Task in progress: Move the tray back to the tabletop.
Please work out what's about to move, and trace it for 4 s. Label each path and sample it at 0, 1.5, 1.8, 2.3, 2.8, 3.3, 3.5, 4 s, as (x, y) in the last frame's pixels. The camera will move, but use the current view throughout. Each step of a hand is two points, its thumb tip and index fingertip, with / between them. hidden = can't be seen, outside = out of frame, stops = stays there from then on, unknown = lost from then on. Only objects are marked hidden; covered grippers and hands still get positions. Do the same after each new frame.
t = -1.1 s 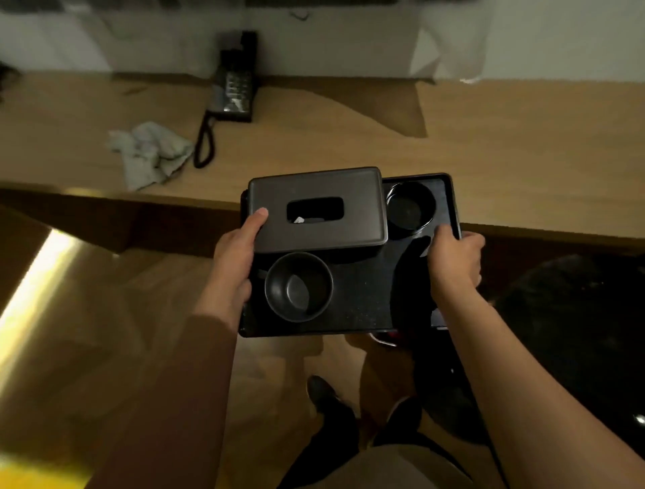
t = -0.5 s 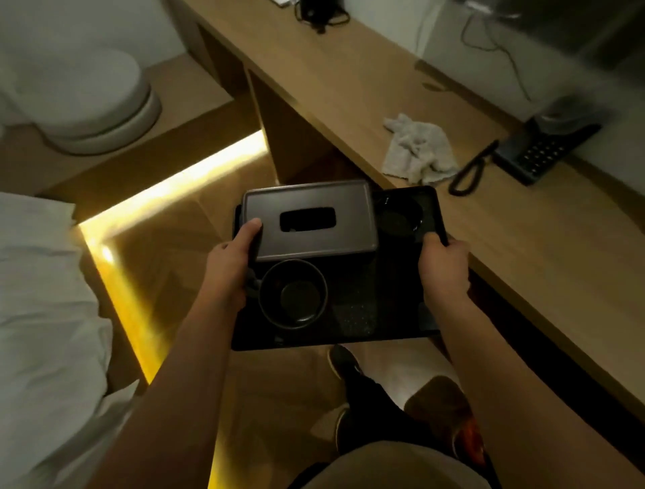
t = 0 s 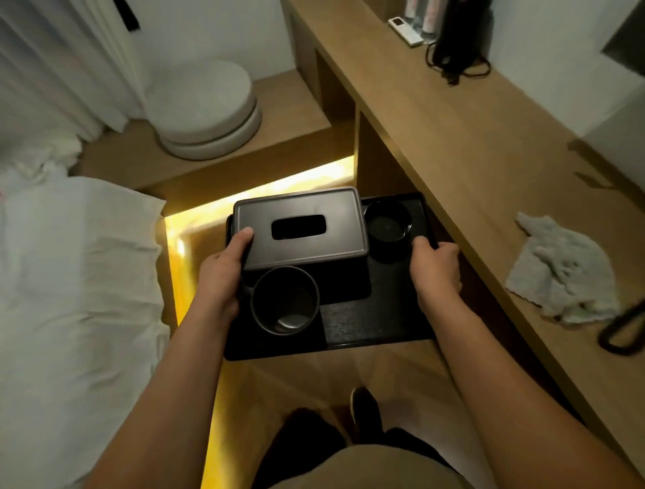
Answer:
black tray with tissue box, cup and ashtray: (331, 276) (263, 37) (279, 18) (315, 6) (334, 6) (342, 15) (343, 17) (344, 21)
left hand: (254, 230)/(255, 247) outside/(229, 15) outside outside outside outside outside outside/(344, 2)
right hand: (420, 237)/(436, 242) (313, 24)/(323, 41) (323, 15)/(332, 34) (351, 13)/(354, 32) (360, 18)/(365, 29) (365, 28)/(368, 45) stops

